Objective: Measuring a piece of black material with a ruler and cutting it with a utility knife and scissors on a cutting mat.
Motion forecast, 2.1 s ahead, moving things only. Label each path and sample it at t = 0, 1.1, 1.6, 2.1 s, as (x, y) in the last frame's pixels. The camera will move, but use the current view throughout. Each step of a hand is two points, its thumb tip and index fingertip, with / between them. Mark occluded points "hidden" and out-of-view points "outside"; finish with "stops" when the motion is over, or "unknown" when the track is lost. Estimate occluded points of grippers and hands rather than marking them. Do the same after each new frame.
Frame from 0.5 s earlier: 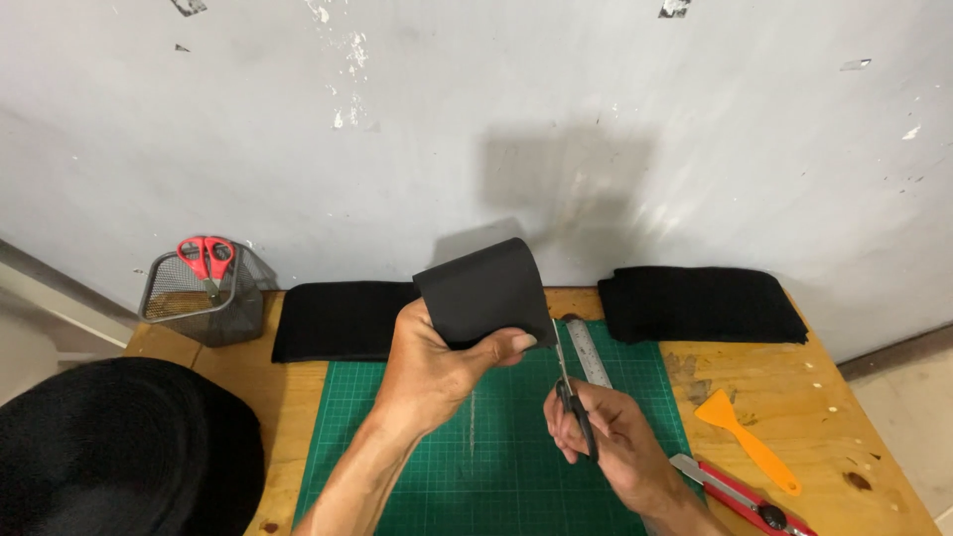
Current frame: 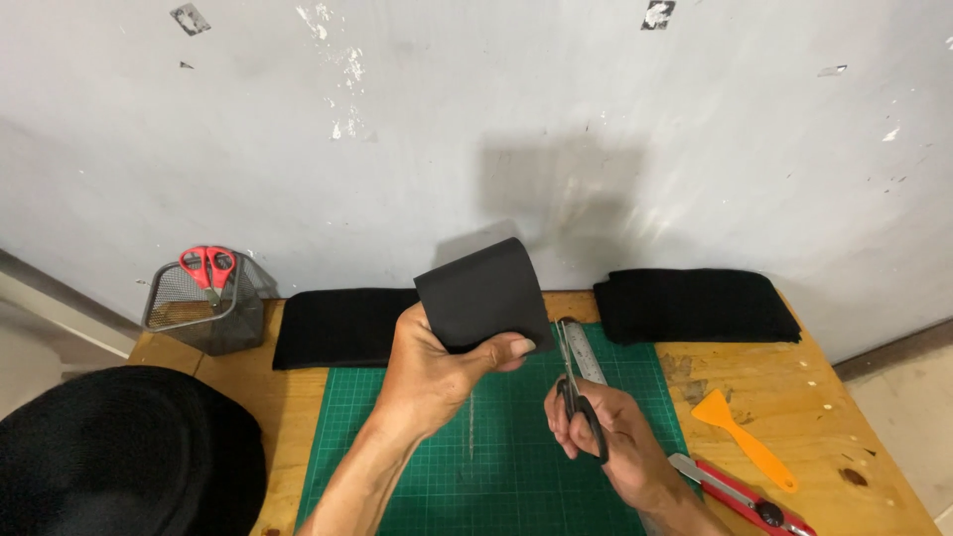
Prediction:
folded black material piece: (484, 295) (504, 305) (508, 307) (520, 314)
black-handled scissors: (575, 395) (576, 397) (577, 395) (628, 368)
left hand: (525, 340)/(518, 323) (545, 362)/(536, 344) (546, 365)/(539, 344) (565, 369)/(556, 340)
right hand: (561, 411)/(559, 434) (571, 405)/(568, 433) (580, 403)/(573, 436) (594, 386)/(590, 383)

